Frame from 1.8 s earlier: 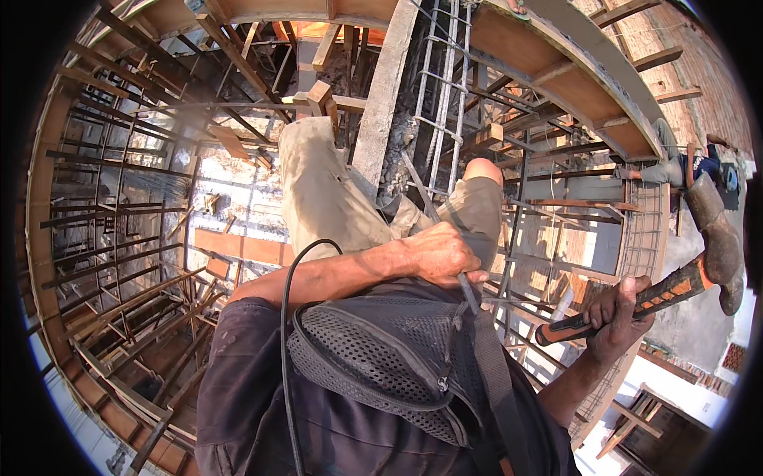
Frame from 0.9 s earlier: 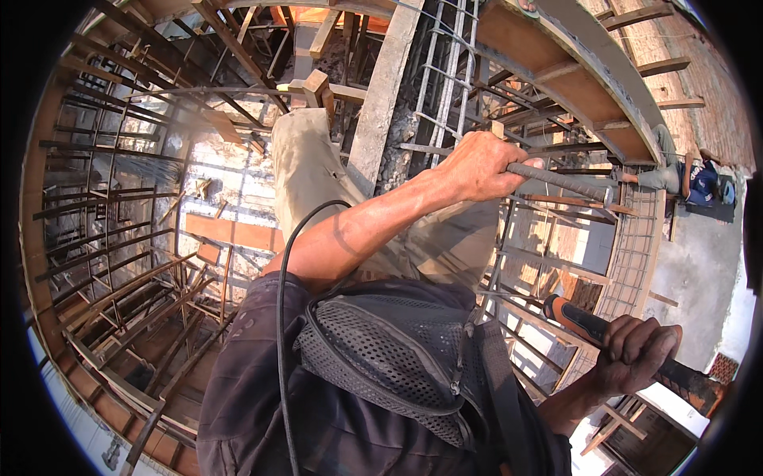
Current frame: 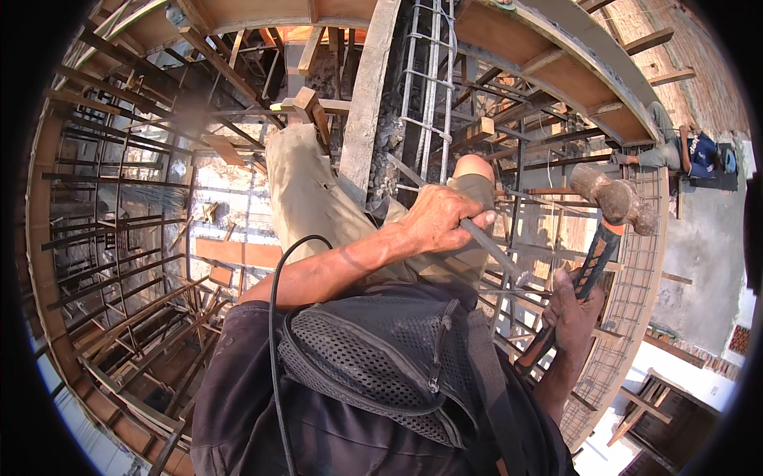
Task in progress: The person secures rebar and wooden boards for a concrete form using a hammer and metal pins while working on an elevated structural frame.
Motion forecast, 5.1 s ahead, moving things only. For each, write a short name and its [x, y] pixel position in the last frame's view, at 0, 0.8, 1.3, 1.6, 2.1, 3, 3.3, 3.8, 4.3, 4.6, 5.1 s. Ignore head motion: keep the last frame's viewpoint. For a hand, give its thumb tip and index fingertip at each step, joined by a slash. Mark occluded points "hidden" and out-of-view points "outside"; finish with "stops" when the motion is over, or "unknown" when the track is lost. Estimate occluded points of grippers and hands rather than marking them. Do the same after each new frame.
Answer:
steel rebar chisel: [465, 224] [431, 19] [526, 194] [530, 198] [522, 186] [508, 179] [498, 201] [501, 175] [493, 184] [459, 237] [519, 70]
hammer with black and orange handle: [591, 267] [541, 260] [555, 276] [574, 282] [599, 287] [649, 318] [592, 286] [583, 280] [573, 273] [574, 282] [590, 269]
left hand: [486, 217]/[456, 221] outside/[436, 20] [541, 202]/[533, 199] [541, 205]/[535, 199] [543, 190]/[529, 192] [530, 181]/[509, 184] [517, 201]/[496, 203] [520, 173]/[496, 180] [512, 187]/[493, 190] [484, 242]/[459, 242] [565, 61]/[542, 81]
right hand: [562, 271]/[562, 285] [522, 259]/[523, 274] [535, 272]/[534, 284] [555, 275]/[552, 293] [587, 280]/[578, 297] [665, 302]/[649, 313] [576, 279]/[575, 294] [564, 274]/[563, 284] [550, 273]/[549, 281] [552, 280]/[551, 288] [565, 269]/[565, 281]

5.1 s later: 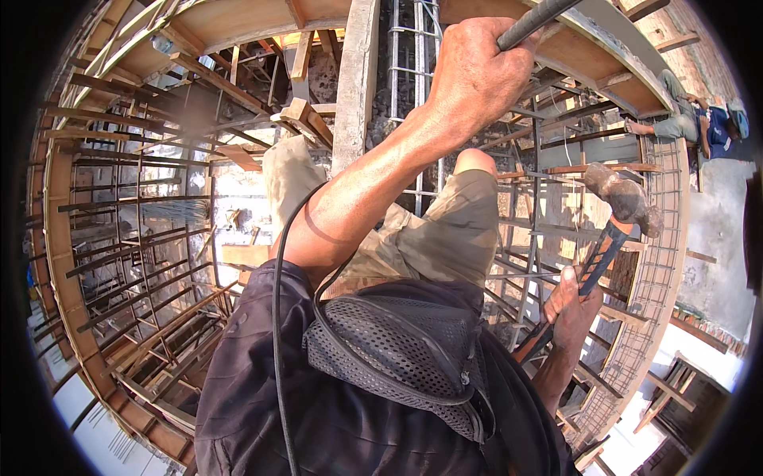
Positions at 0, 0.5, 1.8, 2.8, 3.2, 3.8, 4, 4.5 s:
steel rebar chisel: [483, 57] [456, 127] [434, 142] [438, 145] [432, 152] [375, 54] [354, 66] [307, 44]
hammer with black and orange handle: [594, 268] [658, 320] [583, 306] [627, 399] [664, 431] [565, 278] [542, 274] [511, 255]
left hand: [534, 38]/[513, 65] [473, 95]/[458, 128] [464, 122]/[452, 149] [460, 124]/[448, 146] [466, 135]/[450, 153] [392, 6]/[392, 44] outside/[347, 19] outside/[306, 38]
right hand: [566, 270]/[567, 281] [630, 307]/[613, 313] [538, 309]/[548, 327] [604, 325]/[588, 357] [692, 390]/[666, 406] [536, 280]/[540, 299] [516, 283]/[522, 300] [491, 269]/[502, 284]

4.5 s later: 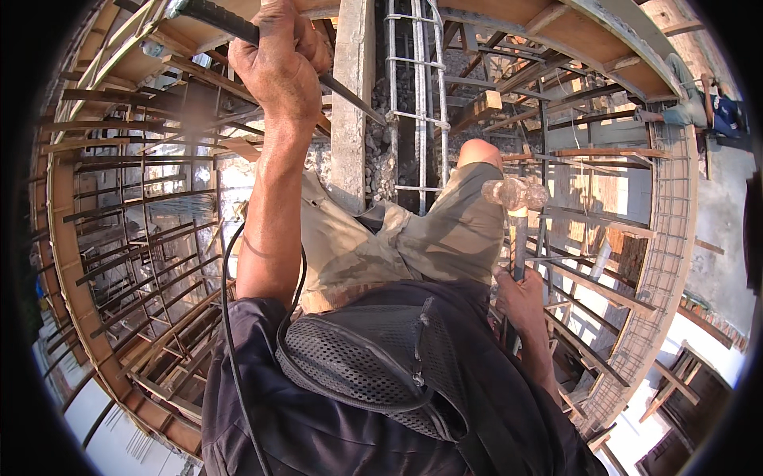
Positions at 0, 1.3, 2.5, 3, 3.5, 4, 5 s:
steel rebar chisel: [286, 54] [384, 64] [362, 74] [333, 44] [309, 187] [334, 90] [337, 40]
hammer with black and orange handle: [517, 256] [659, 405] [552, 201] [635, 257] [535, 250] [515, 243] [509, 249]
left hand: outside/[284, 46] [436, 17]/[411, 72] [404, 32]/[393, 74] outside [306, 129]/[324, 172] [338, 43]/[342, 86] outside/[332, 15]

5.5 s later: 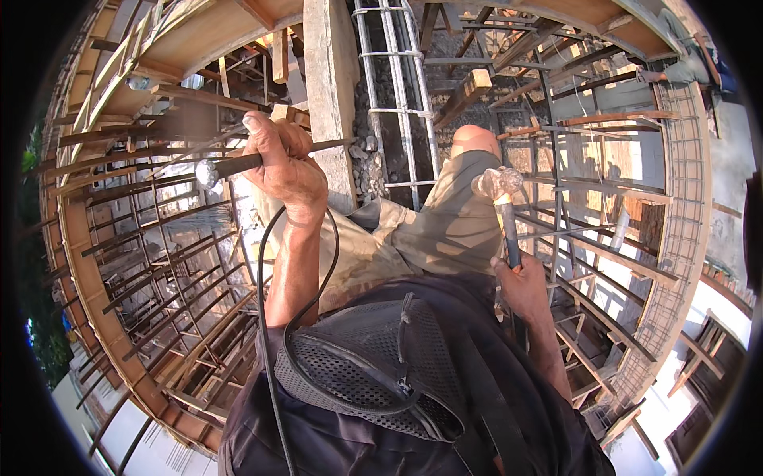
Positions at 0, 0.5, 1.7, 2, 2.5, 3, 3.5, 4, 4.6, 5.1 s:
steel rebar chisel: [280, 156] [247, 165] [416, 187] [452, 209] [419, 180] [314, 102] [384, 110] [383, 113] [407, 112] [390, 89]
hammer with black and orange handle: [511, 245] [491, 241] [519, 247] [524, 222] [526, 249] [502, 229] [600, 232] [593, 199] [498, 192] [543, 209]
left hand: [247, 118]/[276, 155] [225, 115]/[267, 152] [471, 196]/[450, 199] [493, 253]/[488, 239] [464, 173]/[440, 184] [315, 49]/[333, 85] [412, 76]/[410, 103] [397, 88]/[402, 110] [441, 104]/[434, 97] [407, 71]/[411, 75]
right hand: [497, 261]/[507, 275] [477, 257]/[490, 272] [506, 241]/[514, 242] [515, 250]/[524, 257] [507, 263]/[520, 272] [484, 248]/[496, 261] [544, 227]/[546, 253] [525, 199]/[546, 232] [461, 209]/[474, 231] [480, 195]/[491, 238]

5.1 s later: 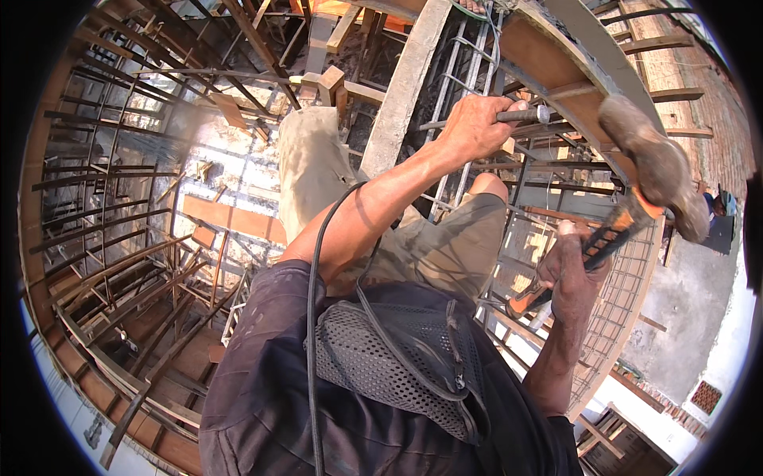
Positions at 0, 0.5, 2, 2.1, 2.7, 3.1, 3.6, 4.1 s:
steel rebar chisel: [489, 118] [477, 111] [452, 95] [455, 96] [449, 95] [430, 154] [442, 80] [437, 88]
hammer with black and orange handle: [606, 240] [677, 279] [646, 258] [632, 240] [670, 241] [523, 223] [534, 248] [592, 228]
left hand: [515, 114]/[507, 117] [512, 108]/[490, 118] [494, 88]/[463, 110] [494, 90]/[465, 110] [493, 97]/[467, 110] [459, 162]/[434, 172] [478, 53]/[451, 88] [466, 68]/[446, 90]
right hand: [568, 221]/[561, 253] [643, 228]/[629, 242] [598, 217]/[593, 238] [582, 206]/[577, 229] [637, 188]/[618, 216] [501, 234]/[508, 250] [510, 259]/[517, 276] [561, 233]/[560, 248]

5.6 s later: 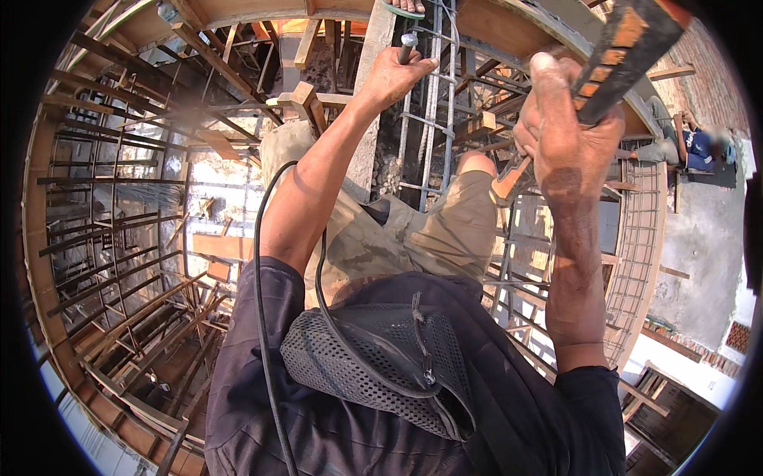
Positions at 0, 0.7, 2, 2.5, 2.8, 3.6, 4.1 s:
steel rebar chisel: [399, 69] [409, 77] [418, 63] [419, 62] [414, 59] [410, 83] [419, 98]
hammer with black and orange handle: [596, 93] [480, 115] [622, 140] [660, 136] [502, 134] [564, 136] [482, 155]
left hand: [438, 64]/[411, 77] [441, 78]/[418, 90] [449, 46]/[431, 75] [456, 51]/[434, 72] [456, 61]/[438, 70] [443, 80]/[422, 90] [455, 102]/[449, 95]
right hand: [534, 95]/[533, 114] [477, 126]/[490, 153] [558, 129]/[561, 155] [600, 95]/[599, 121] [489, 155]/[496, 174] [528, 143]/[533, 161] [473, 174]/[487, 193]

